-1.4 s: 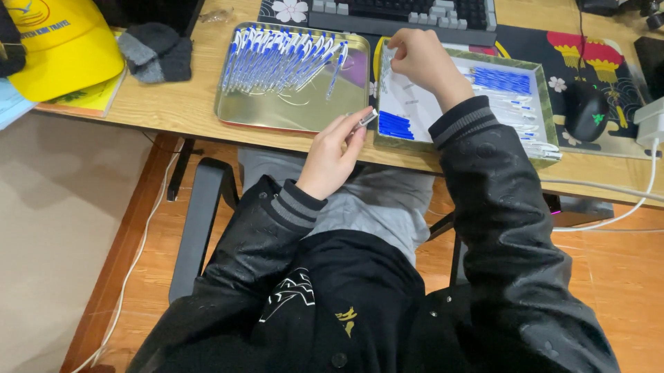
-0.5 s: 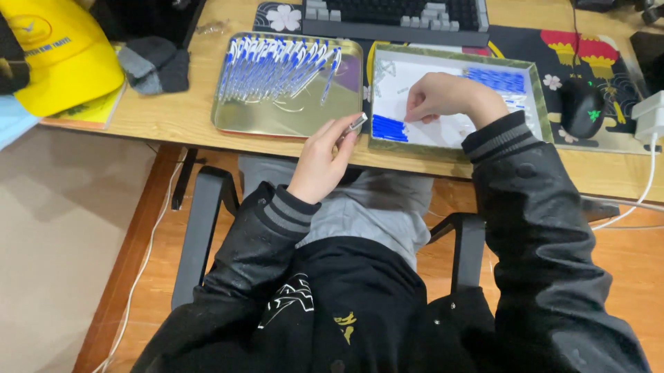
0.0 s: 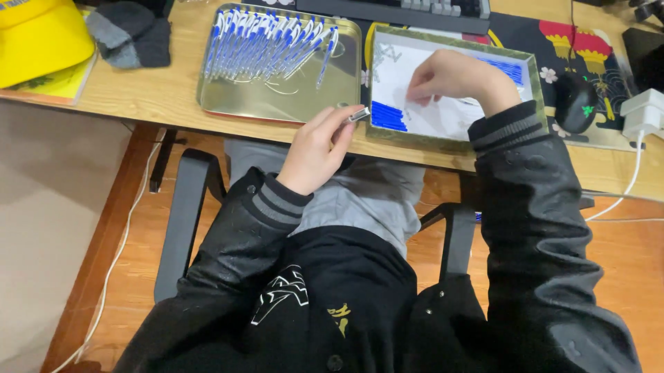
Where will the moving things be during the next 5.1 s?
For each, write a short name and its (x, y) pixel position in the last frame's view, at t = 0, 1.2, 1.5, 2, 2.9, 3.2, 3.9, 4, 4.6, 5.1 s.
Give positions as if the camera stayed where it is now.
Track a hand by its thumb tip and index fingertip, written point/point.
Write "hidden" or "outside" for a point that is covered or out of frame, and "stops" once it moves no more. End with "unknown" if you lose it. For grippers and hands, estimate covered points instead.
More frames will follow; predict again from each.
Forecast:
clear pen barrel with white clip: (356, 116) (357, 120) (353, 117) (373, 136) (369, 141) (366, 138) (362, 134) (361, 135) (368, 143) (358, 144)
thin blue ink refill: hidden hidden hidden hidden hidden hidden hidden hidden (517, 20) (488, 88)
left hand: (351, 126)/(362, 107) (351, 129)/(363, 112) (347, 126)/(358, 108) (381, 143)/(383, 126) (379, 148)/(380, 130) (374, 144)/(375, 127) (368, 139)/(370, 127) (369, 141)/(369, 128) (375, 148)/(380, 129) (369, 149)/(374, 136)
right hand: (412, 94)/(416, 103) (391, 104)/(392, 110) (396, 106)/(396, 111) (393, 134)/(396, 124) (385, 137)/(389, 130) (381, 138)/(381, 123) (488, 65)/(494, 71) (491, 65)/(493, 68) (522, 14)/(516, 7) (468, 80)/(464, 72)

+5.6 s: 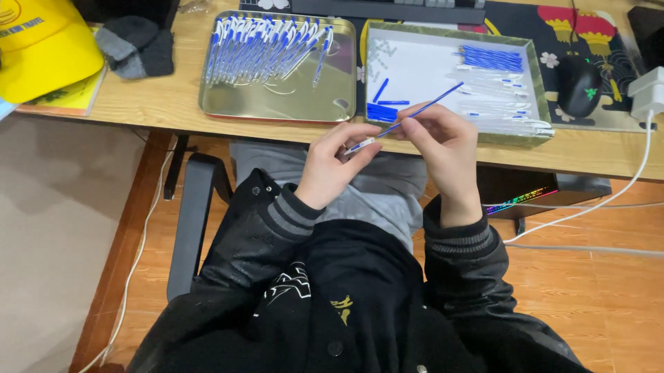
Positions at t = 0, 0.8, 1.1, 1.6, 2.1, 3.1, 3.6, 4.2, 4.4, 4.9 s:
clear pen barrel with white clip: (356, 147) (350, 134) (343, 136) (341, 134) (343, 135) (344, 140) (342, 140) (347, 140) (352, 140) (353, 141)
blue pen plunger: (381, 89) (381, 89) (381, 89) (379, 95) (384, 92) (380, 119) (375, 123) (369, 130) (369, 130) hidden
left hand: (379, 145)/(381, 131) (368, 133)/(367, 120) (361, 132)/(361, 122) (357, 130)/(359, 124) (359, 131)/(362, 124) (364, 133)/(365, 123) (363, 133)/(363, 125) (368, 136)/(367, 125) (369, 140)/(369, 124) (368, 143)/(367, 124)
right hand: (403, 119)/(401, 113) (391, 106)/(390, 104) (390, 99)/(390, 100) (385, 90)/(383, 92) (390, 92)/(390, 96) (374, 124)/(378, 120) (385, 122)/(385, 114) (381, 126)/(380, 120) (375, 129)/(374, 122) (370, 138)/(367, 129)

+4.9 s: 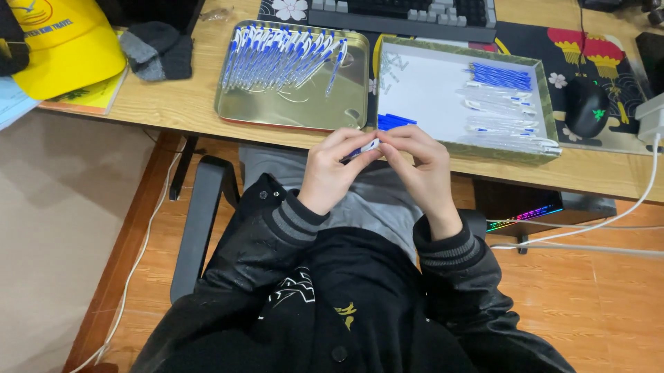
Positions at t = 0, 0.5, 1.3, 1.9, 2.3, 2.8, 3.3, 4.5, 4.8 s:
clear pen barrel with white clip: (364, 148) (374, 146) (374, 159) (261, 25) hidden hidden hidden hidden hidden
clear pen barrel with white clip: hidden hidden hidden hidden hidden (494, 111) (493, 110) (397, 71) (350, 124)
assembled blue and white pen: (336, 68) (336, 68) (336, 68) (336, 68) (336, 68) (336, 68) (346, 57) (328, 63) (328, 63)
left hand: (378, 151)/(378, 132) (376, 153)/(379, 139) (391, 165)/(396, 153) (267, 56)/(259, 18) (247, 57)/(254, 57) (305, 77)/(305, 73) (353, 96)/(355, 77) (399, 82)/(406, 67) (345, 130)/(349, 111)
right hand: (381, 146)/(378, 137) (413, 135)/(417, 119) (468, 166)/(496, 110) (496, 144)/(521, 102) (519, 71)/(524, 45) (491, 107)/(490, 111) (485, 110)/(482, 109) (444, 74)/(438, 60) (404, 72)/(401, 76)

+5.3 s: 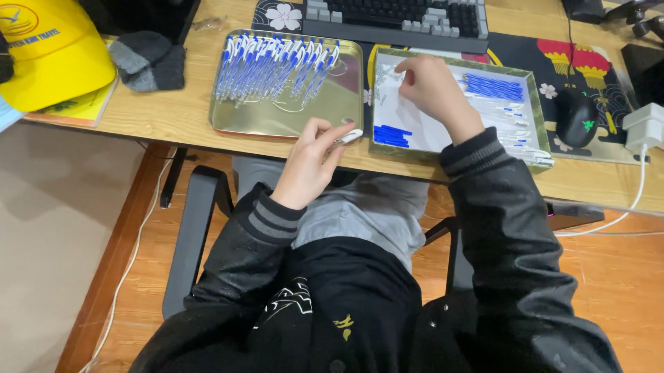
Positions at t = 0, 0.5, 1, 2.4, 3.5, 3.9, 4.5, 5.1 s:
clear pen barrel with white clip: (345, 140) (363, 164) (361, 160) (363, 154) (363, 153) (362, 152) (359, 154) (368, 158)
thin blue ink refill: hidden hidden hidden hidden hidden hidden (461, 126) (447, 140)
left hand: (345, 150)/(353, 125) (376, 164)/(379, 149) (373, 162)/(378, 149) (368, 160)/(364, 148) (369, 159)/(368, 146) (369, 158)/(367, 146) (366, 160)/(367, 144) (370, 165)/(379, 148)
right hand: (407, 83)/(396, 78) (381, 157)/(379, 149) (381, 154)/(380, 149) (490, 95)/(484, 98) (501, 91)/(507, 96) (503, 87)/(507, 89) (457, 130)/(452, 119) (455, 137)/(454, 127)

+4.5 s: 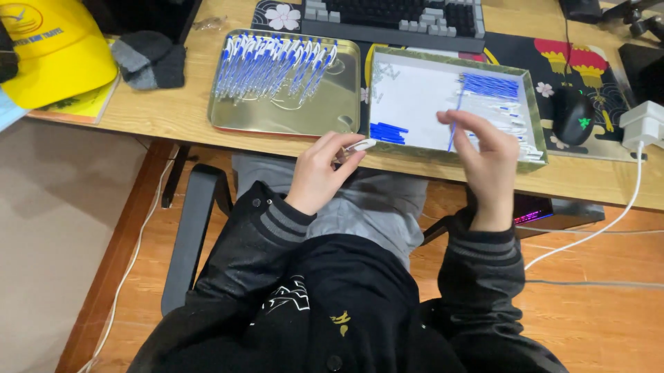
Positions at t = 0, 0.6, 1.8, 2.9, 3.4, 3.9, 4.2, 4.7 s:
thin blue ink refill: (455, 120) (441, 134) (383, 143) hidden hidden hidden hidden hidden
blue pen plunger: hidden hidden hidden (405, 99) (397, 164) (393, 154) (392, 165) (390, 162)
left hand: (362, 154)/(363, 138) (366, 159)/(375, 142) (361, 155)/(369, 138) (353, 150)/(355, 137) (369, 159)/(370, 149) (370, 160)/(372, 149) stops
right hand: (452, 125)/(446, 114) (449, 131)/(448, 121) (410, 134)/(402, 125) (409, 109)/(404, 92) (396, 172)/(392, 161) (402, 158)/(387, 145) (387, 168)/(381, 155) (389, 165)/(389, 158)

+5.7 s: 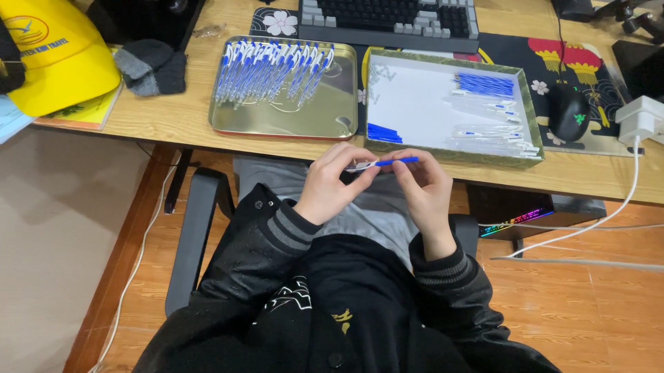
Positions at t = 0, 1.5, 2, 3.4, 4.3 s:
clear pen barrel with white clip: (359, 168) (366, 169) (367, 173) (382, 167) (384, 180)
blue pen plunger: (397, 162) (381, 166) hidden hidden hidden
left hand: (378, 166)/(377, 158) (379, 170)/(380, 162) (380, 179)/(377, 168) (377, 171)/(389, 155) (382, 182)/(392, 173)
right hand: (394, 162)/(394, 157) (383, 167)/(385, 163) (381, 171)/(382, 172) (399, 160)/(397, 155) (455, 181)/(481, 126)

